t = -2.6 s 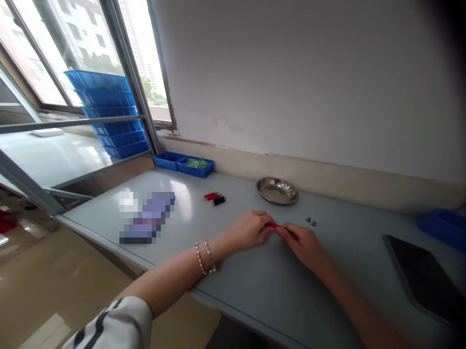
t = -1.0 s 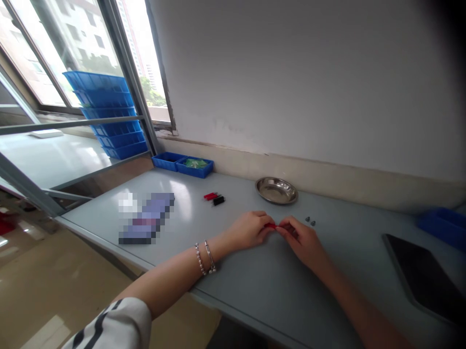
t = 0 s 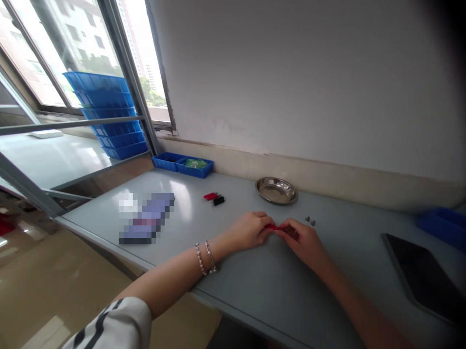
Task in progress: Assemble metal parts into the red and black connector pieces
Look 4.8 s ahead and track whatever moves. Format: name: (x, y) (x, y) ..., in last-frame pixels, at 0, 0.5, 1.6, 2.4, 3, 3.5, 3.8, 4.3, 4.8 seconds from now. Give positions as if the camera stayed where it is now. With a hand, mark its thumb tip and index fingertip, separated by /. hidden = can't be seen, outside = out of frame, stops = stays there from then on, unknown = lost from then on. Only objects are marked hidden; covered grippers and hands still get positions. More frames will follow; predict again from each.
red connector sleeve: (272, 227) (271, 227) (272, 225) (225, 192) (221, 188) (206, 188) (208, 191) stops
small metal plug part: (277, 228) (277, 229) (279, 227) (231, 190) (227, 185) (211, 186) hidden hidden hidden
left hand: (274, 232)/(275, 230) (273, 232)/(274, 230) (272, 228)/(273, 226) (226, 191)/(224, 191) (222, 190)/(221, 189) (205, 188)/(204, 188) (206, 192)/(205, 191) (218, 196)/(217, 195) (219, 206)/(220, 203)
right hand: (277, 231)/(278, 233) (276, 231)/(278, 235) (278, 228)/(279, 232) (311, 218)/(310, 219) (316, 221)/(319, 221) (313, 223)/(315, 221) (313, 223)/(314, 222) (315, 218)/(316, 219) (309, 218)/(310, 217)

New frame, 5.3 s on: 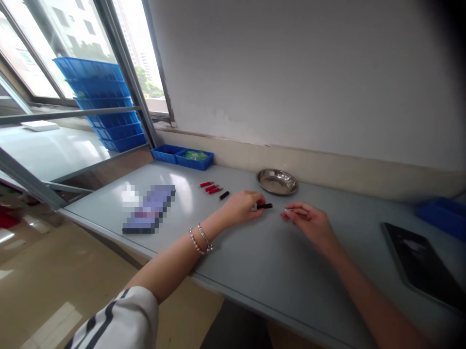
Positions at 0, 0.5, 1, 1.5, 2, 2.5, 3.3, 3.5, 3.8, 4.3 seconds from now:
small metal plug part: (285, 210) (283, 214) (282, 217) (280, 220) (282, 217) (283, 215) (284, 214) (284, 214) (283, 215) (283, 210)
black connector sleeve: (266, 207) (273, 214) (274, 216) (272, 219) (274, 216) (273, 212) (274, 212) (274, 211) (274, 212) (273, 208)
black connector sleeve: (224, 195) (233, 202) (239, 203) (239, 203) (239, 203) (239, 203) (239, 203) (239, 203) (239, 203) hidden
red connector with metal tip: (215, 191) (218, 195) (222, 202) (226, 209) stops
left hand: (262, 212)/(263, 206) (269, 219)/(271, 214) (269, 218)/(272, 217) (266, 218)/(271, 219) (269, 218)/(273, 217) (270, 215)/(272, 212) (272, 215)/(273, 211) (272, 214)/(273, 211) (272, 216)/(273, 212) (268, 208)/(271, 205)
right hand: (286, 210)/(287, 210) (281, 214)/(282, 213) (281, 219)/(281, 218) (278, 221)/(278, 220) (280, 220)/(280, 218) (281, 216)/(283, 224) (284, 214)/(284, 223) (282, 216)/(282, 219) (283, 214)/(286, 227) (286, 211)/(289, 226)

